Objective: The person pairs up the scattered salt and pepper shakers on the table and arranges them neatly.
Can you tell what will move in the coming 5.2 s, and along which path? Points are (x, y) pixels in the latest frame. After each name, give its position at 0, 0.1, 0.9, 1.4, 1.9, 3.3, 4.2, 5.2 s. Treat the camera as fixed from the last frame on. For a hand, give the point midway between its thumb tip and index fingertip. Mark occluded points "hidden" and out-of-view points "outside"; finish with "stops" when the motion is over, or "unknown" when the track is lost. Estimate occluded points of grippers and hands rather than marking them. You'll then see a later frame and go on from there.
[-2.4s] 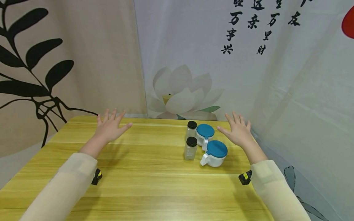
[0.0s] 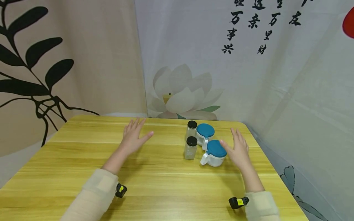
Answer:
right hand: (223, 134) (223, 134) (224, 138) (223, 140) (220, 142) (215, 146) stops

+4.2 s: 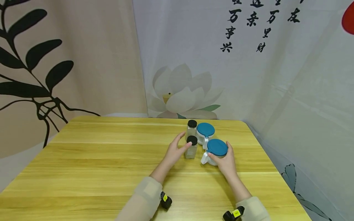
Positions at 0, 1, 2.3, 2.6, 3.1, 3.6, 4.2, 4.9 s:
left hand: (185, 136) (190, 137) (191, 138) (192, 138) (192, 139) (193, 139) (191, 141) (186, 140)

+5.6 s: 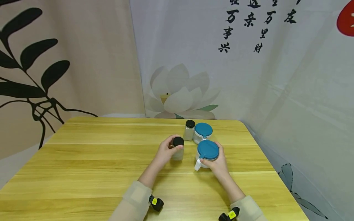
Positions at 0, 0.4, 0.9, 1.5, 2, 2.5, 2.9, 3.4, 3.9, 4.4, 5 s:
glass shaker with black cap: (178, 149) (175, 149) (170, 150) (164, 151) (159, 153) (154, 154) (151, 154) (145, 156) (141, 157) (137, 158) (133, 159)
white seasoning pot with blue lid: (207, 153) (205, 155) (201, 155) (196, 156) (192, 157) (189, 157) (184, 157) (180, 158) (175, 159) (169, 160) (163, 160)
left hand: (178, 140) (175, 141) (170, 142) (164, 143) (159, 145) (154, 146) (150, 146) (144, 148) (140, 149) (135, 150) (131, 152)
right hand: (204, 150) (202, 150) (198, 151) (194, 152) (190, 153) (186, 153) (182, 153) (177, 154) (172, 155) (166, 156) (160, 157)

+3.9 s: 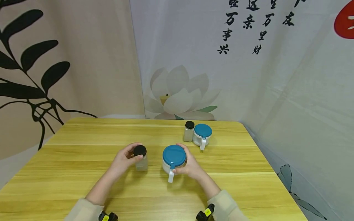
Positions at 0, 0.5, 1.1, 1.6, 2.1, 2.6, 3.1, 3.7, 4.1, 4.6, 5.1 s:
glass shaker with black cap: (141, 158) (137, 158) (133, 160) (131, 160) (128, 160) (127, 161) (124, 161) stops
white seasoning pot with blue lid: (174, 160) (168, 160) (163, 161) (159, 162) (155, 162) (151, 163) (149, 163) (147, 164) stops
left hand: (140, 150) (135, 151) (131, 152) (128, 153) (125, 152) (124, 153) (122, 153) stops
right hand: (172, 156) (166, 156) (160, 157) (156, 158) (152, 158) (148, 159) (146, 159) (144, 160) stops

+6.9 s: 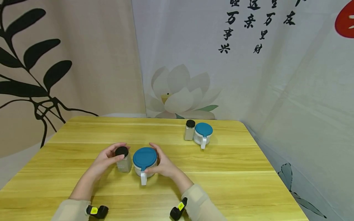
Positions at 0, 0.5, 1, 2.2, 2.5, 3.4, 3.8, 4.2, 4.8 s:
left hand: (122, 150) (123, 147) (123, 144) (127, 138) (130, 137) (141, 135) (149, 135) (154, 135) (165, 136)
right hand: (144, 155) (146, 152) (152, 150) (166, 144) (173, 143) (188, 141) (194, 141) (199, 141) (204, 141)

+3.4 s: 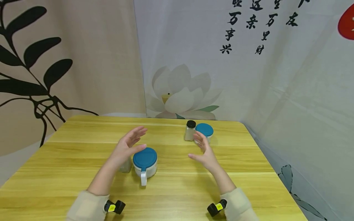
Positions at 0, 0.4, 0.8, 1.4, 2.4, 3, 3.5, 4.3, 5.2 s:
left hand: (142, 136) (149, 136) (155, 136) (165, 137) (180, 138) (184, 135) (184, 132) (185, 127) (184, 122)
right hand: (189, 142) (194, 142) (199, 142) (205, 142) (210, 139) (211, 136) (211, 136) (210, 132) (207, 131)

